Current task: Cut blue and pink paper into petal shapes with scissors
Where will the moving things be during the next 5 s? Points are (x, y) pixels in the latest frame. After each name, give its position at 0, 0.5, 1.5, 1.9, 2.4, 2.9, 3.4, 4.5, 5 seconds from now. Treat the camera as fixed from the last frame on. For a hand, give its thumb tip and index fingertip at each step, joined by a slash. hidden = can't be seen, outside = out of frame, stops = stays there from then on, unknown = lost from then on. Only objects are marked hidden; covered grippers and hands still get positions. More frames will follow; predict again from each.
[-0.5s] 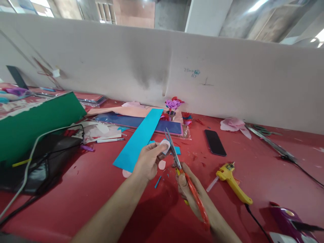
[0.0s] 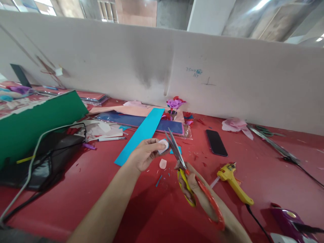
red and yellow scissors: (185, 173) (186, 175) (197, 162) (197, 160) (201, 158) (207, 159) (211, 157) (205, 159) (205, 159)
pink paper petal template: (164, 145) (162, 152) (166, 156) (181, 165) (181, 160) (182, 163) (180, 163) (181, 188) (181, 188)
small blue paper petal stack: (164, 151) (160, 157) (165, 162) (180, 161) (187, 159) (190, 160) (191, 160) (186, 159) (187, 159)
left hand: (167, 145)/(162, 146) (164, 153)/(162, 151) (170, 159)/(168, 158) (183, 168)/(182, 161) (186, 160)/(182, 158) (186, 162)/(184, 156) (181, 161)/(181, 162) (187, 161)/(183, 161) (185, 155)/(183, 160)

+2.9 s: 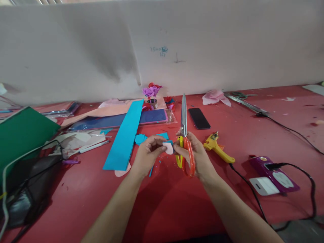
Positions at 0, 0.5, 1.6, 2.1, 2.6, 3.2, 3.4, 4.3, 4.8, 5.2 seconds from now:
red and yellow scissors: (185, 138) (189, 135) (183, 139) (184, 138) (185, 135) (190, 133) (191, 133) (191, 132) (182, 137) (176, 142)
pink paper petal template: (168, 148) (166, 149) (173, 170) (173, 170) (173, 170) (173, 170) (173, 170) (173, 172) (165, 147) (168, 153)
small blue paper petal stack: (172, 144) (173, 143) (168, 144) (168, 144) (148, 140) hidden hidden (153, 141) stops
folded blue paper square: (164, 136) (164, 136) (164, 136) (164, 136) (164, 136) (165, 136) (168, 133) (177, 141) (175, 149) (169, 155)
left hand: (168, 147)/(166, 142) (164, 147)/(164, 148) (169, 146)/(167, 147) (165, 140)/(166, 146) (150, 138)/(150, 135) (163, 137)/(163, 133) (166, 133)/(166, 130) (173, 169)/(174, 170) (167, 149)/(164, 141) (169, 153)/(165, 146)
right hand: (174, 146)/(178, 136) (177, 142)/(182, 133) (173, 146)/(177, 136) (173, 143)/(178, 137) (176, 141)/(180, 134) (183, 137)/(185, 131) (182, 137)/(186, 130) (181, 139)/(186, 131) (175, 147)/(176, 134) (170, 155)/(169, 139)

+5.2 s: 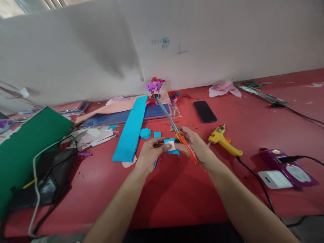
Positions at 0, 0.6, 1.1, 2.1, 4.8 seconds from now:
red and yellow scissors: (178, 134) (179, 130) (177, 134) (178, 136) (167, 148)
pink paper petal template: (171, 146) (168, 141) (168, 145) (169, 146) (148, 128)
folded blue paper square: (172, 146) (167, 145) (169, 148) (171, 149) (143, 124)
left hand: (172, 145)/(168, 139) (167, 140)/(164, 144) (170, 144)/(169, 144) (171, 146)/(170, 145) (147, 126)/(144, 129)
right hand: (173, 147)/(172, 132) (170, 141)/(173, 130) (170, 146)/(172, 133) (171, 147)/(171, 133) (164, 151)/(161, 149)

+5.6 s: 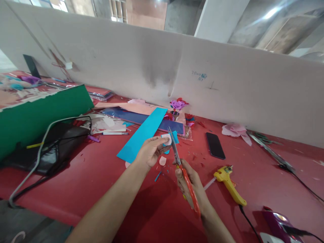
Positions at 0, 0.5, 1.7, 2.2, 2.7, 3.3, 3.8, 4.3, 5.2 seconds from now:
red and yellow scissors: hidden hidden (192, 160) (187, 163) (182, 166) (183, 167) (184, 168) (186, 169) (193, 163)
pink paper petal template: (167, 140) (170, 140) (173, 143) (167, 138) (167, 138) (165, 139) (165, 142) (165, 144) (163, 145)
left hand: (169, 138)/(166, 138) (172, 139)/(170, 139) (175, 143)/(171, 144) (167, 138)/(165, 138) (167, 138)/(165, 138) (166, 138)/(163, 137) (167, 141)/(163, 141) (168, 144)/(164, 144) (165, 145)/(162, 145)

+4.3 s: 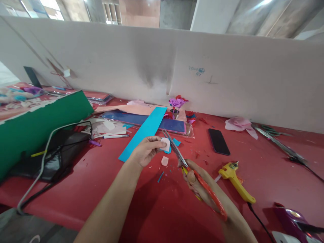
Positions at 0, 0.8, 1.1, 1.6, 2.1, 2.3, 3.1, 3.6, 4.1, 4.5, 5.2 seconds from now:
red and yellow scissors: (188, 169) (194, 162) (200, 156) (210, 156) (186, 167) (185, 167) (202, 154) (205, 155) (203, 155) (214, 154) (194, 156)
pink paper petal template: (165, 144) (163, 146) (181, 168) (187, 157) (169, 145) (168, 145) (180, 155) (185, 158) (190, 159) (171, 173) (171, 173)
folded blue paper square: hidden hidden (181, 164) (186, 154) (183, 153) (182, 152) (177, 151) (187, 160) (191, 159) (191, 155) (176, 145)
left hand: (168, 144)/(163, 144) (165, 146)/(162, 145) (180, 169)/(181, 170) (187, 155)/(185, 154) (171, 143)/(168, 143) (171, 143)/(169, 143) (182, 154)/(179, 154) (186, 155)/(184, 154) (188, 161)/(187, 152) (183, 166)/(186, 162) (173, 147)/(173, 148)
right hand: (187, 170)/(179, 170) (191, 164)/(184, 161) (184, 167)/(189, 154) (195, 157)/(196, 151) (183, 168)/(175, 163) (183, 168)/(175, 164) (188, 160)/(191, 151) (192, 159)/(194, 149) (193, 161)/(195, 150) (200, 157)/(203, 151) (193, 162)/(197, 154)

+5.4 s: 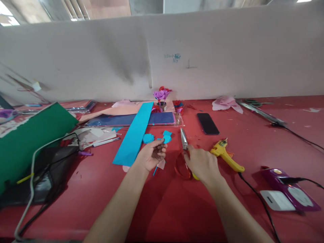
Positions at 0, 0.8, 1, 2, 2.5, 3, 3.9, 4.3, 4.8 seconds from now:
folded blue paper square: (167, 139) (174, 147) (174, 146) (173, 144) (175, 142) (175, 142) (176, 143) stops
left hand: (164, 140)/(164, 143) (174, 146)/(172, 149) (174, 145)/(172, 146) (171, 143)/(170, 145) (175, 148)/(175, 142) (174, 148)/(176, 146) (173, 146)/(177, 146) (174, 147)/(177, 147) (173, 146)/(174, 148)
right hand: (186, 151)/(188, 153) (175, 147)/(176, 149) (176, 146)/(177, 148) (175, 148)/(172, 145) (176, 146)/(175, 145) (176, 146)/(174, 146) (176, 149)/(176, 148) stops

